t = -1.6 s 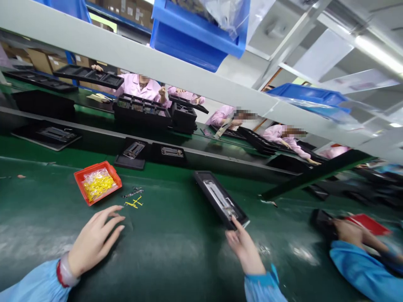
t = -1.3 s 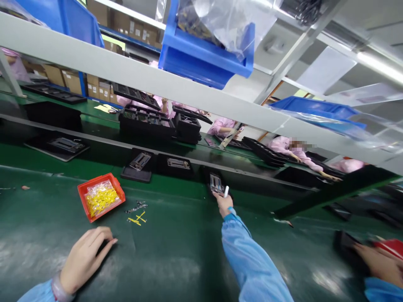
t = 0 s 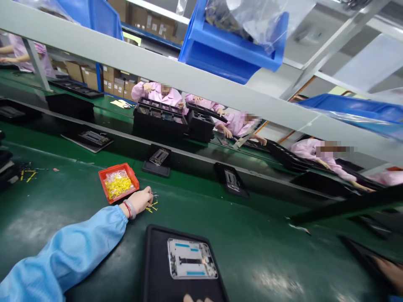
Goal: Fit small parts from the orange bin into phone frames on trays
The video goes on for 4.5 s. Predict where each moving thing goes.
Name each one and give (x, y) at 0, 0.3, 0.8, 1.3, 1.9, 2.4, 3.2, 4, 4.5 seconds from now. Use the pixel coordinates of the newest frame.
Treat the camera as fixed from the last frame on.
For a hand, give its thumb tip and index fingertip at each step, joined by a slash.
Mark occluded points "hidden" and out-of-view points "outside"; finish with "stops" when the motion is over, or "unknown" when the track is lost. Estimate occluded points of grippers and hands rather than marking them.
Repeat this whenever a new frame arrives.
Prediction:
black tray with phone frame: (178, 194) (170, 217) (150, 274) stops
silver tweezers: (176, 185) (169, 193) (150, 215) (141, 199) (139, 172) (135, 180) (153, 187) (185, 268) (178, 260)
thin black cable: hidden (153, 196) (149, 197) (141, 188) (127, 176) (127, 180) (141, 181) (166, 256) (161, 262)
left hand: (147, 205)/(149, 206) (146, 200)/(147, 202) (142, 198)/(145, 201) (134, 190)/(137, 192) (115, 176)/(116, 180) (120, 184)/(123, 184) (134, 188)/(138, 186) (156, 274)/(157, 284) (147, 280)/(151, 292)

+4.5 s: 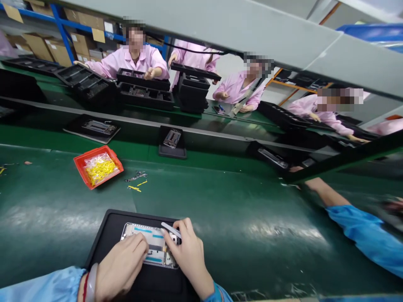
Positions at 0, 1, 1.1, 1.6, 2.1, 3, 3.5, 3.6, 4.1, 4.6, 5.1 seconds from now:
silver tweezers: (171, 230) (191, 230) (192, 232) (190, 238) (189, 241) (188, 247) (229, 248) (211, 239) (184, 238) stops
thin black cable: (154, 235) (162, 233) (163, 234) (163, 238) (163, 239) (162, 236) (162, 234) (162, 233) (157, 235) stops
left hand: (140, 252)/(145, 261) (156, 237)/(157, 243) (157, 237)/(157, 243) (157, 237)/(157, 243) (159, 238)/(158, 244) (154, 247)/(160, 247) (161, 250)/(162, 247) (161, 249)/(161, 247) (151, 237)/(152, 241) (148, 235)/(152, 242) (152, 233)/(153, 242)
right hand: (165, 230)/(170, 234) (176, 234)/(178, 231) (176, 235)/(177, 234) (173, 238)/(173, 240) (173, 240)/(172, 243) (171, 244)/(171, 246) (202, 237)/(204, 238) (194, 233)/(196, 234) (169, 240)/(174, 236) (168, 239)/(172, 236) (167, 240)/(170, 238)

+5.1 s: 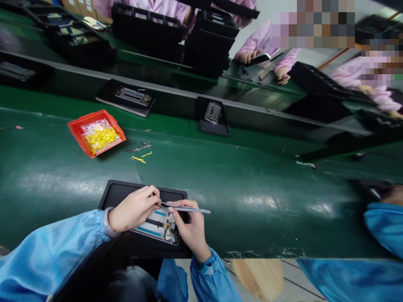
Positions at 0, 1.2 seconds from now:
left hand: (157, 202)/(158, 209) (154, 211)/(158, 209)

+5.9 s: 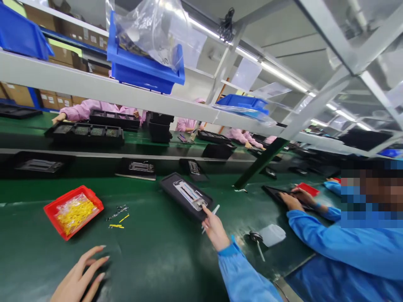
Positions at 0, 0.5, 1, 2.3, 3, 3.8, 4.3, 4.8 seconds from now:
black tray with phone frame: (188, 195) (169, 164) (187, 173) stops
black tray with phone frame: (137, 169) (137, 169) (138, 169) (108, 290) (102, 295) stops
silver tweezers: (212, 217) (165, 175) (144, 181) hidden (111, 242) (110, 200) (105, 224) (116, 229)
thin black cable: hidden hidden hidden (119, 215) (106, 227) (93, 215) (94, 230) (109, 242)
right hand: (201, 202)/(206, 214) (161, 177)/(162, 179) (146, 183)/(146, 181) outside (114, 227)/(109, 230) (97, 208)/(93, 211) (107, 227)/(99, 230) (116, 231)/(109, 236)

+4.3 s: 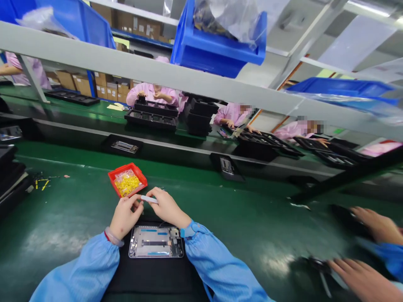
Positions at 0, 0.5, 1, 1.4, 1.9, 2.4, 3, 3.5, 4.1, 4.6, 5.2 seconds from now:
silver tweezers: (149, 199) (158, 206) (160, 211) (173, 208) (176, 217) (170, 234) (191, 223) (192, 233) (192, 237) (194, 244) (194, 243)
thin black cable: (141, 201) (152, 215) (154, 218) (165, 220) (163, 222) (161, 229) (165, 233) stops
left hand: (141, 204)/(145, 203) (147, 210)/(151, 211) (148, 214)/(153, 215) (132, 189)/(136, 188) (155, 209)/(155, 207) (152, 235)/(154, 238) (162, 241)/(163, 247) (165, 238)/(164, 246) (166, 238)/(166, 245) (167, 239)/(165, 245) (166, 244)/(165, 248)
right hand: (150, 202)/(145, 202) (157, 208)/(152, 210) (161, 213)/(155, 214) (169, 208)/(166, 210) (168, 214)/(167, 216) (168, 251)/(168, 231) (189, 216)/(182, 228) (182, 236)/(182, 235) (182, 239)/(182, 241) (183, 243)/(181, 245) (185, 243)/(184, 243)

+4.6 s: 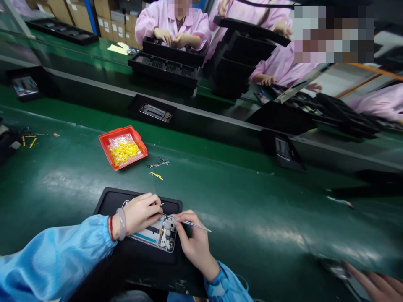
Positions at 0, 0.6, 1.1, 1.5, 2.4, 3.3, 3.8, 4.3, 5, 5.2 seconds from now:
silver tweezers: (191, 224) (191, 224) (188, 216) (182, 216) (178, 217) (180, 216) (179, 216) (180, 215) (178, 218) (179, 213)
thin black cable: (163, 207) (163, 209) (160, 207) (159, 208) (156, 211) (157, 210) stops
left hand: (162, 212)/(160, 216) (160, 218)/(160, 219) (154, 211)/(154, 214) (152, 209)/(153, 215) (148, 212)/(152, 217) (143, 219)/(152, 221) (145, 217)/(151, 219) (148, 216)/(152, 216) (148, 208)/(151, 214) (148, 208)/(152, 212)
right hand: (179, 220)/(176, 223) (181, 221)/(180, 222) (174, 217)/(178, 209) (170, 217)/(174, 212) (167, 217)/(166, 216) (167, 217)/(169, 212) (168, 217)/(169, 213) (169, 218)/(170, 213) (167, 218)/(167, 216) (168, 215)/(169, 212)

